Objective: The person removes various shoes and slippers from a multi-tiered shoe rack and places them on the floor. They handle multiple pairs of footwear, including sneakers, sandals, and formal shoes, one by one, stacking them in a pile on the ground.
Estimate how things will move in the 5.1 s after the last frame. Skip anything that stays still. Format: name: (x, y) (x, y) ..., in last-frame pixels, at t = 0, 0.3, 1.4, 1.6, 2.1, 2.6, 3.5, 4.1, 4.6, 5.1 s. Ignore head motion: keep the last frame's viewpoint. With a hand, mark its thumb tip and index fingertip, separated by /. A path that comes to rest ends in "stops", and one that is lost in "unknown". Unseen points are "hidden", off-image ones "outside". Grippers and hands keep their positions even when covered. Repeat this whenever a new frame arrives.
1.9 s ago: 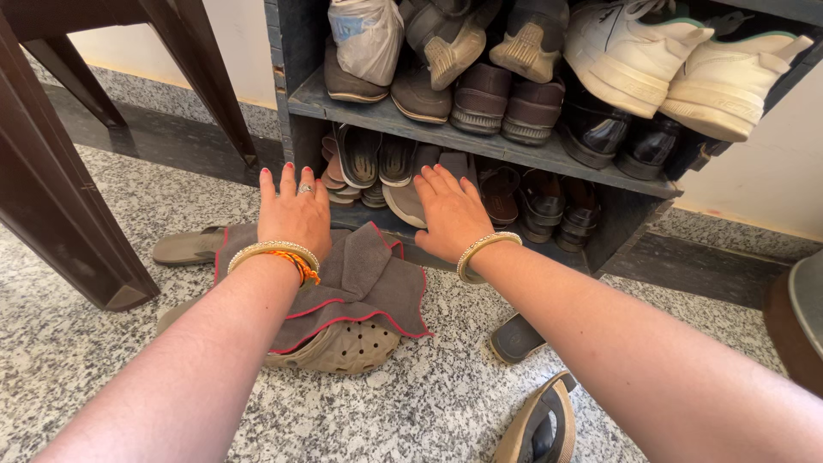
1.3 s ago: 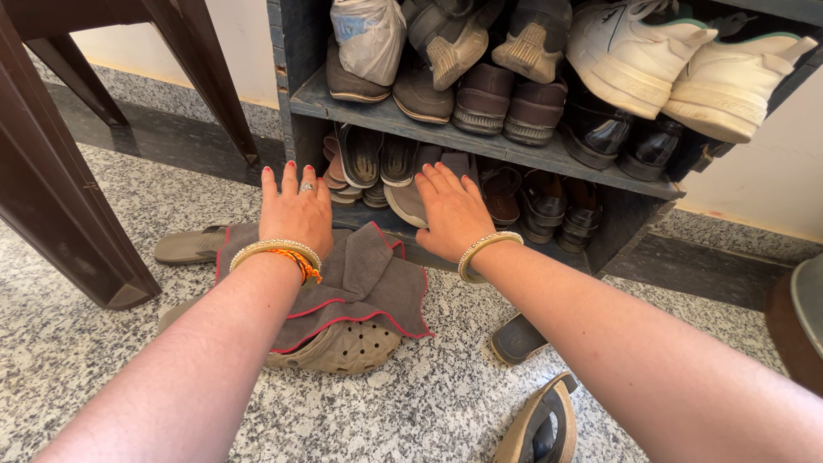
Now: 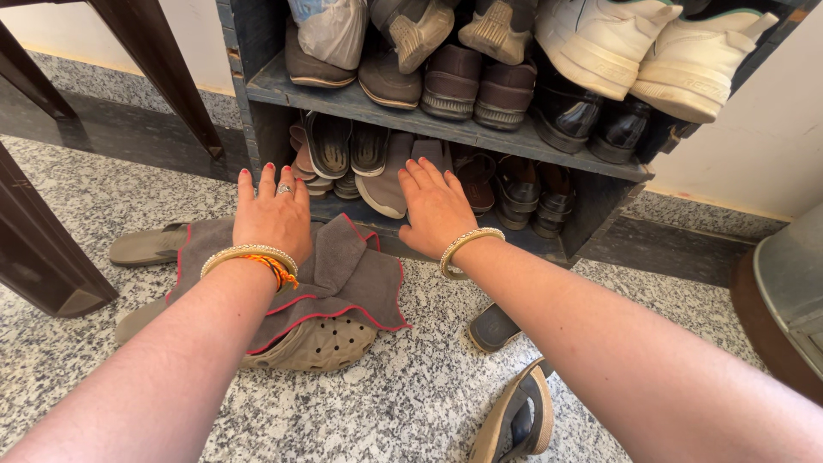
grey cloth with red trim: (328, 286) (328, 286) (328, 286) (328, 286) (328, 286) (328, 286) (328, 286) (293, 238) (364, 216) (492, 265)
left hand: (296, 217)/(296, 173) (298, 220)/(297, 175) (297, 212)/(297, 168) (296, 204)/(296, 156) (298, 179)/(302, 113) (388, 122)/(399, 72) (298, 254)/(291, 197) (268, 213)/(257, 203) (307, 196)/(297, 193) (367, 242)/(353, 213)
right hand: (411, 227)/(405, 170) (410, 230)/(405, 172) (415, 224)/(411, 166) (422, 217)/(416, 156) (446, 195)/(438, 102) (458, 167)/(433, 77) (338, 253)/(316, 222) (314, 199)/(318, 206) (370, 223)/(367, 182) (436, 247)/(439, 223)

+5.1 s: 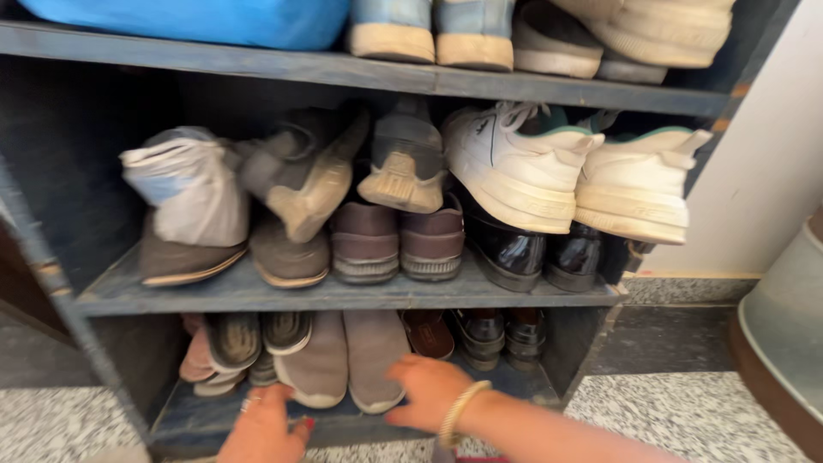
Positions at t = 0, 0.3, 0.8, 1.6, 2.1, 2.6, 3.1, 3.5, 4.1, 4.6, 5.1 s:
black strapped sandal: (233, 340) (251, 328) (233, 322) (148, 429) outside outside stops
black strapped sandal: (285, 332) (285, 332) (285, 335) (239, 435) outside outside stops
grey knit slip-on shoe: (316, 360) (316, 360) (316, 360) (316, 360) (316, 360) (316, 360) (312, 330) (322, 348) (317, 330) stops
grey knit slip-on shoe: (374, 356) (374, 356) (374, 356) (374, 356) (374, 356) (374, 356) (375, 330) (373, 347) (371, 327) (379, 325) (379, 324)
left hand: (306, 422)/(284, 383) (261, 353)/(228, 323) (272, 335)/(211, 323) (233, 434)/(187, 424) outside (270, 434)/(265, 388) (358, 346)/(348, 304) (345, 365)/(324, 300) (350, 379)/(309, 320) (327, 340)/(293, 329) (316, 336)/(286, 328)
right hand: (394, 422)/(394, 380) (298, 378)/(297, 329) (277, 316)/(287, 310) (271, 431)/(304, 390) outside (327, 408)/(324, 372) (374, 354)/(380, 293) (365, 367)/(373, 300) (357, 392)/(381, 318) (369, 338)/(431, 310) (386, 324)/(380, 348)

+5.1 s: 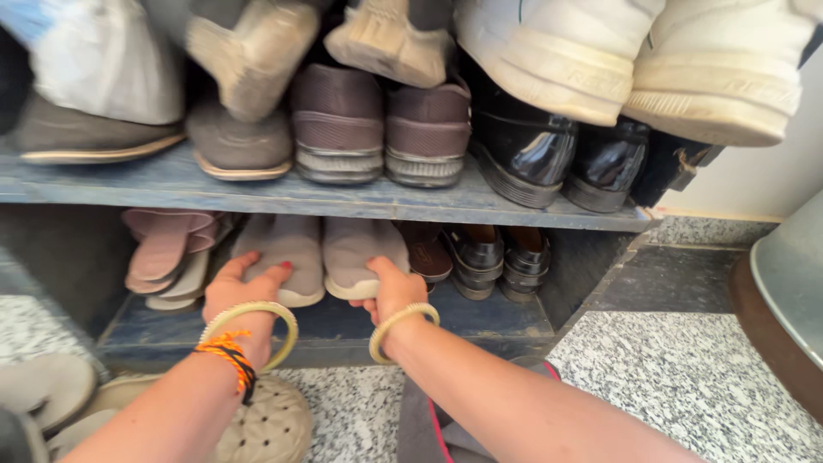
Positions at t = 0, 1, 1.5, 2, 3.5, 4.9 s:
grey knit slip-on shoe: (280, 257) outside outside outside stops
grey knit slip-on shoe: (364, 257) outside outside outside stops
pink sandal with flower ornament: (162, 244) (162, 244) (162, 244) (162, 244) (181, 223) outside
left hand: (287, 266)/(253, 254) outside outside (201, 382)/(195, 350) (179, 257)/(149, 263) outside
right hand: (372, 258)/(364, 285) outside outside/(16, 401) (280, 339)/(301, 318) (196, 261)/(217, 236) outside

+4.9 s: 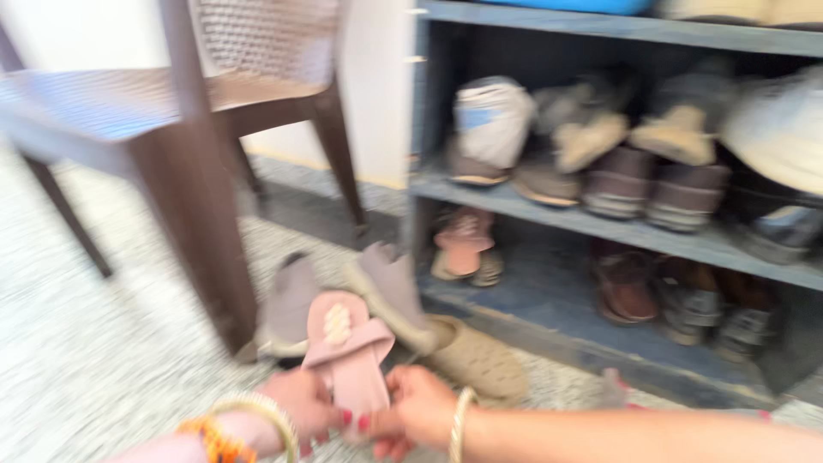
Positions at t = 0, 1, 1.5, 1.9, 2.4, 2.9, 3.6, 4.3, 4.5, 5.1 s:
pink sandal with flower ornament: (347, 354) (123, 419) stops
pink sandal with flower ornament: (463, 242) (463, 242) (462, 234) (466, 232) (458, 276) (219, 380) (203, 367) stops
grey-beige knotted slide sandal: (438, 261) (438, 261) (438, 261) (438, 261) (438, 261) (438, 261) (438, 261) (438, 261) (509, 233) (509, 235)
left hand: (341, 417)/(325, 425) (387, 276)/(389, 270) (457, 274)/(439, 265) (466, 268)/(459, 261) (441, 285)/(427, 262) (227, 425)/(210, 401) (308, 366)/(294, 336) (476, 287)/(464, 269) (468, 280)/(458, 263) (465, 259)/(445, 261)
right hand: (365, 420)/(373, 404) (394, 285)/(394, 270) (463, 278)/(476, 261) (471, 260)/(470, 261) (446, 329)/(443, 334) (248, 416)/(254, 425) (304, 357)/(305, 341) (490, 280)/(493, 260) (479, 277)/(484, 262) (479, 268)/(489, 255)

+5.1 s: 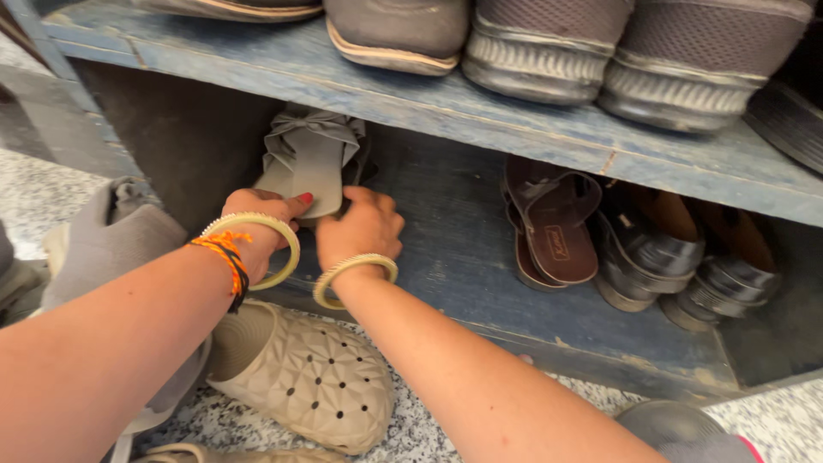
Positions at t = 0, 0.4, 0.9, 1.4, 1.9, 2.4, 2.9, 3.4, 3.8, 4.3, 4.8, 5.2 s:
grey-beige knotted slide sandal: (315, 161) (316, 176) outside outside outside stops
grey-beige knotted slide sandal: (274, 177) (274, 177) (274, 177) (274, 177) (274, 177) (274, 177) (274, 177) (311, 159) (305, 164) (284, 169) hidden outside
left hand: (310, 200)/(285, 203) (326, 218)/(308, 228) outside outside outside (241, 293)/(238, 253) (341, 257)/(314, 230) (295, 225)/(269, 193) (290, 205)/(257, 207) (290, 194)/(285, 212) outside outside
right hand: (324, 217)/(347, 192) (348, 184)/(365, 202) outside outside outside (274, 277)/(274, 234) (353, 247)/(378, 224) (335, 210)/(361, 184) (314, 218)/(321, 189) (301, 182)/(339, 177) outside outside

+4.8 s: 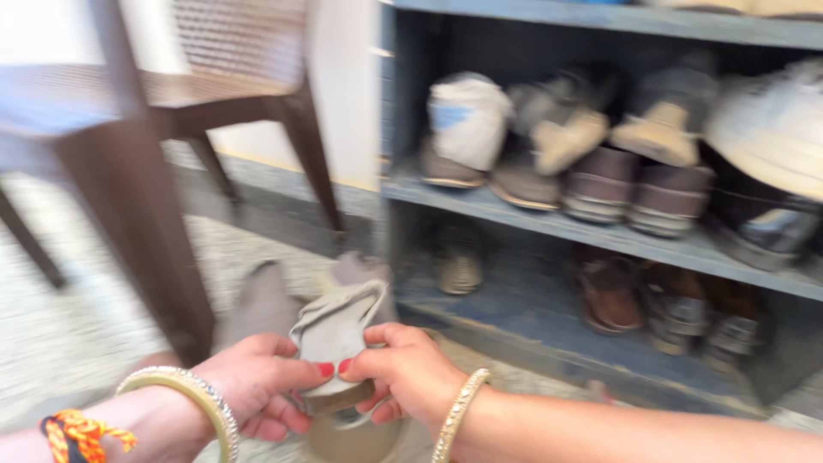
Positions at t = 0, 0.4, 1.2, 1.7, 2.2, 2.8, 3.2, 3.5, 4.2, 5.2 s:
grey-beige knotted slide sandal: (337, 337) (95, 404) (134, 432) (134, 432) (134, 432) (134, 432) (134, 432) (134, 432) (134, 432) hidden
dark grey flip-flop: (459, 261) (459, 261) (459, 261) (463, 256) (465, 253) (461, 270) (373, 360) (148, 398) (53, 396) hidden
left hand: (328, 364)/(296, 354) (168, 432)/(145, 413) (386, 355)/(380, 320) (452, 285)/(435, 273) (456, 284)/(439, 281) (450, 285)/(440, 292) (356, 357)/(343, 363) (136, 389)/(133, 403) (246, 369)/(241, 343) (454, 301)/(428, 279)
right hand: (349, 363)/(354, 343) (142, 404)/(165, 372) (422, 322)/(422, 295) (468, 290)/(479, 267) (460, 287)/(471, 268) (468, 288)/(470, 283) (388, 355)/(386, 345) (177, 380)/(196, 352) (255, 358)/(267, 332) (468, 282)/(474, 269)

